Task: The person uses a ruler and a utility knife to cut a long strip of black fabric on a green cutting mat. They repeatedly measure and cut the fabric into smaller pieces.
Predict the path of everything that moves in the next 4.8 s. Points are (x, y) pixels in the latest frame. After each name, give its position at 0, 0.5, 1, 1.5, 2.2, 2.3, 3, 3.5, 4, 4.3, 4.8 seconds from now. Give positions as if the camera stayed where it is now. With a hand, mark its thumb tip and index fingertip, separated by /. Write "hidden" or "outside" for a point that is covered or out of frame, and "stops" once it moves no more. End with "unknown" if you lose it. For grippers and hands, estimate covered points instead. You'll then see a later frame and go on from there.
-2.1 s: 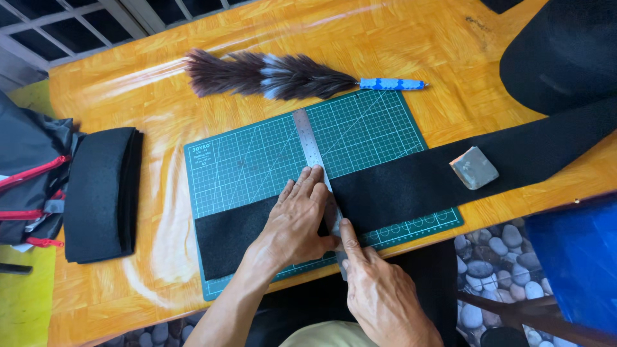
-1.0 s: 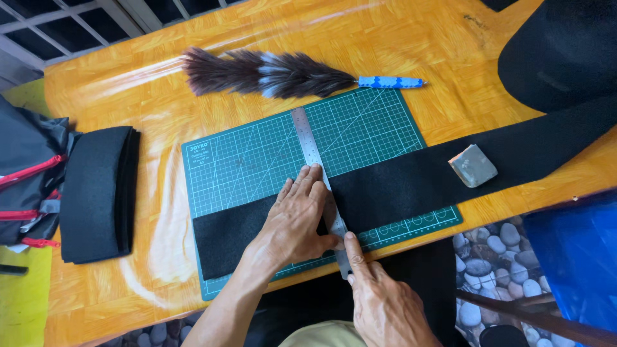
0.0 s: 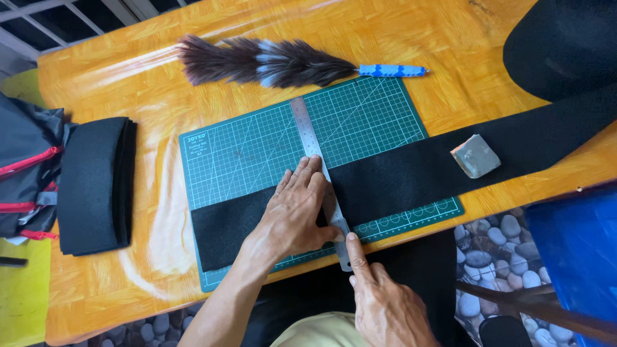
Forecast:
red utility knife: (351, 237) (353, 242) (353, 245) (356, 248) (365, 210) (362, 205) (338, 198) (335, 200) (330, 204) (331, 205) (334, 210)
right hand: (350, 284)/(350, 236) (352, 290)/(352, 242) (355, 292)/(354, 246) (358, 299)/(357, 249) (360, 240)/(365, 193) (358, 232)/(362, 185) (337, 222)/(338, 175) (337, 221)/(335, 176) (337, 225)/(332, 178) (336, 226)/(333, 179) (338, 234)/(335, 189)

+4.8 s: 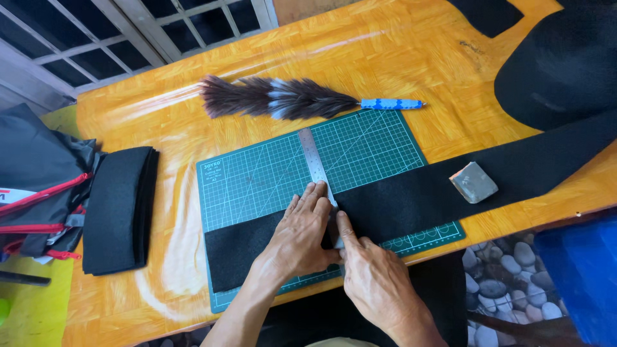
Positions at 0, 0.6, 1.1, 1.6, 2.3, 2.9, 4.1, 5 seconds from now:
red utility knife: (339, 231) (345, 233) (350, 243) (353, 251) (357, 260) (359, 265) (382, 252) (363, 104)
right hand: (343, 255)/(340, 212) (347, 273)/(345, 228) (351, 286)/(350, 239) (355, 299)/(355, 250) (358, 310)/(357, 261) (360, 316)/(359, 264) (377, 279)/(382, 230) (347, 104)/(364, 96)

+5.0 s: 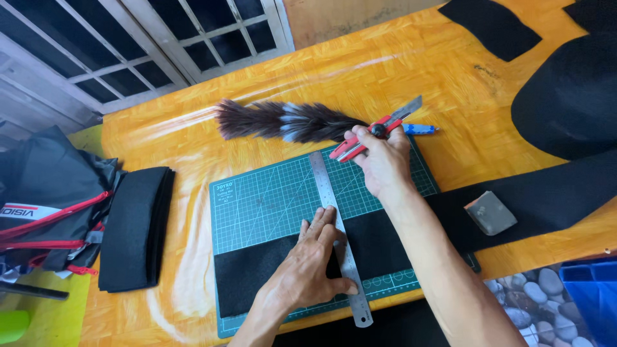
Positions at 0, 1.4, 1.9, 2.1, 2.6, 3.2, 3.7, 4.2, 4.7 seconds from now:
red utility knife: (374, 131) (366, 142) (369, 141) (368, 137) (342, 129) (336, 147) stops
left hand: (353, 292)/(341, 242) (354, 293)/(342, 244) (355, 292)/(342, 245) (353, 293)/(342, 244) (353, 294)/(339, 245) (352, 294)/(337, 246) (353, 293)/(337, 247) (353, 294)/(338, 246) (353, 293)/(333, 211)
right hand: (357, 131)/(374, 124) (351, 148)/(366, 134) (354, 146)/(370, 131) (354, 142)/(368, 131) (326, 157)/(344, 142) (317, 188)/(346, 158) stops

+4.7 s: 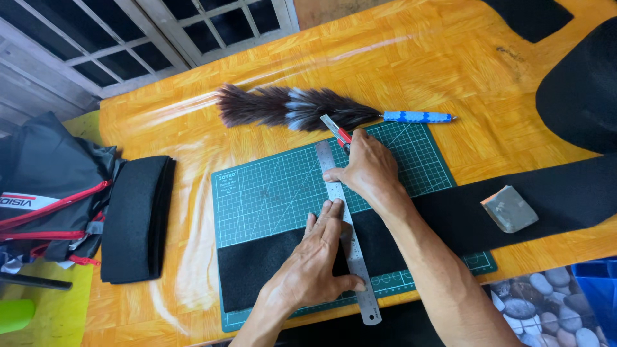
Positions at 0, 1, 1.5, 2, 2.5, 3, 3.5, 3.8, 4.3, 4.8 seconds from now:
red utility knife: (343, 136) (343, 137) (343, 137) (342, 138) (342, 139) (359, 146) (367, 248) (361, 248) (356, 250) (359, 257)
left hand: (361, 290)/(342, 205) (363, 290)/(350, 213) (362, 290)/(349, 213) (362, 291)/(349, 214) (364, 292)/(346, 225) (359, 291)/(347, 238) (357, 291)/(345, 230) (356, 291)/(342, 237) stops
right hand: (323, 179)/(353, 147) (323, 180)/(354, 145) (323, 178)/(353, 148) (324, 179)/(355, 147) (323, 180)/(354, 147) (363, 166)/(363, 156) (366, 264)/(366, 221) (363, 269)/(363, 224) (360, 276)/(359, 227) (363, 294)/(363, 240)

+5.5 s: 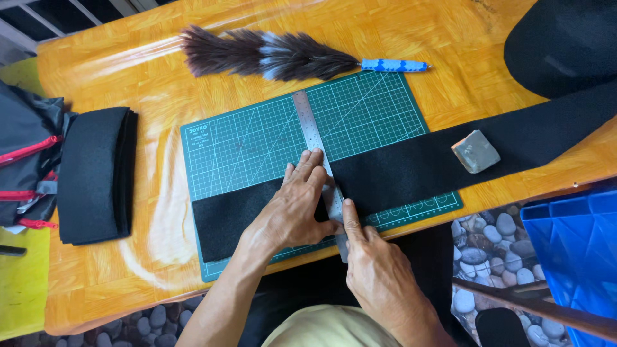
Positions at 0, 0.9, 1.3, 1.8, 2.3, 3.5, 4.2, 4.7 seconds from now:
red utility knife: (345, 208) (355, 225) (356, 229) (358, 235) (359, 238) (374, 201) (345, 196) (334, 192)
right hand: (354, 256)/(348, 202) (356, 273)/(355, 223) (360, 280)/(357, 227) (366, 289)/(359, 236) (366, 293)/(360, 239) (364, 211)/(375, 163) (341, 213)/(343, 167) (336, 214)/(336, 170)

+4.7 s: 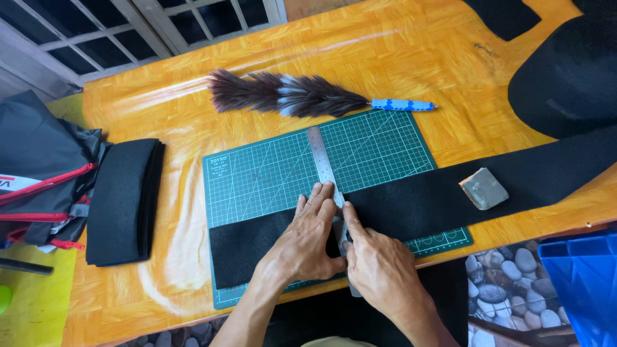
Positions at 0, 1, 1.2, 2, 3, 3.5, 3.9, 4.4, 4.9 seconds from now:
red utility knife: (345, 224) (342, 223) (343, 224) (347, 225) (357, 243) (359, 248) (361, 252) (363, 260) (365, 265)
right hand: (346, 245)/(346, 202) (350, 253)/(346, 203) (349, 253)/(346, 205) (351, 263)/(349, 216) (365, 294)/(359, 242) (364, 297)/(361, 246) (365, 301)/(362, 251) (366, 309)/(364, 258) (369, 317)/(365, 264)

